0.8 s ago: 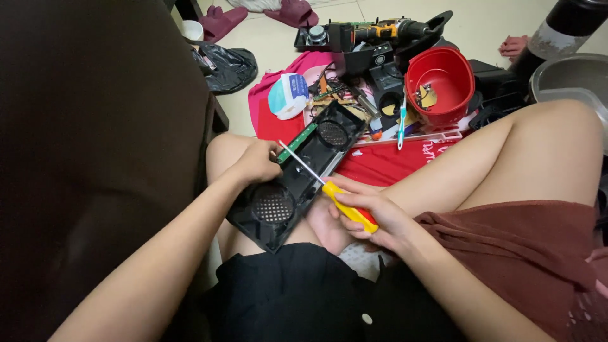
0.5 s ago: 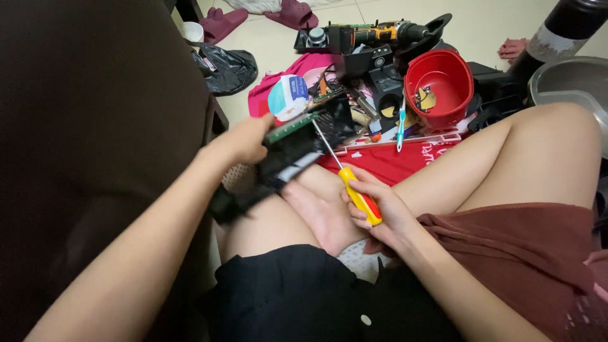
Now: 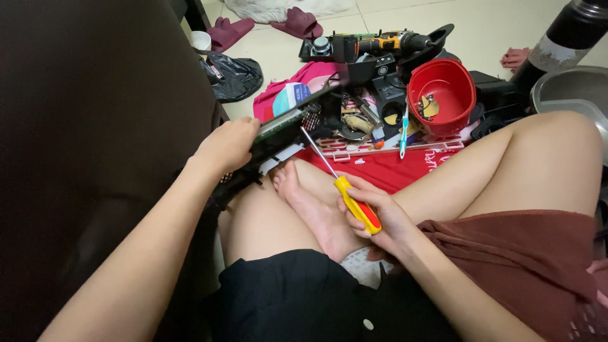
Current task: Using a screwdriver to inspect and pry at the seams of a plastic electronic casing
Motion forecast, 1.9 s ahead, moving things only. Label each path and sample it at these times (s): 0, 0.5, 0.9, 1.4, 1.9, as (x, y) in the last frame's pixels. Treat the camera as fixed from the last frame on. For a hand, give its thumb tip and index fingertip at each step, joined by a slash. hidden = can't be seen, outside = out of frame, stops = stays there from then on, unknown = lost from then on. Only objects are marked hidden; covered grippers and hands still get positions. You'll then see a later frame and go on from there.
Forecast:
yellow and red screwdriver: (348, 190) (338, 196) (334, 203) (327, 207) (313, 204)
left hand: (244, 153)/(251, 130) (266, 155)/(263, 134) (273, 169)/(270, 130) (270, 173)/(269, 128) (265, 166)/(268, 128)
right hand: (351, 189)/(338, 173) (344, 186)/(327, 193) (337, 201)/(320, 190) (329, 206)/(314, 186) (313, 204)/(299, 184)

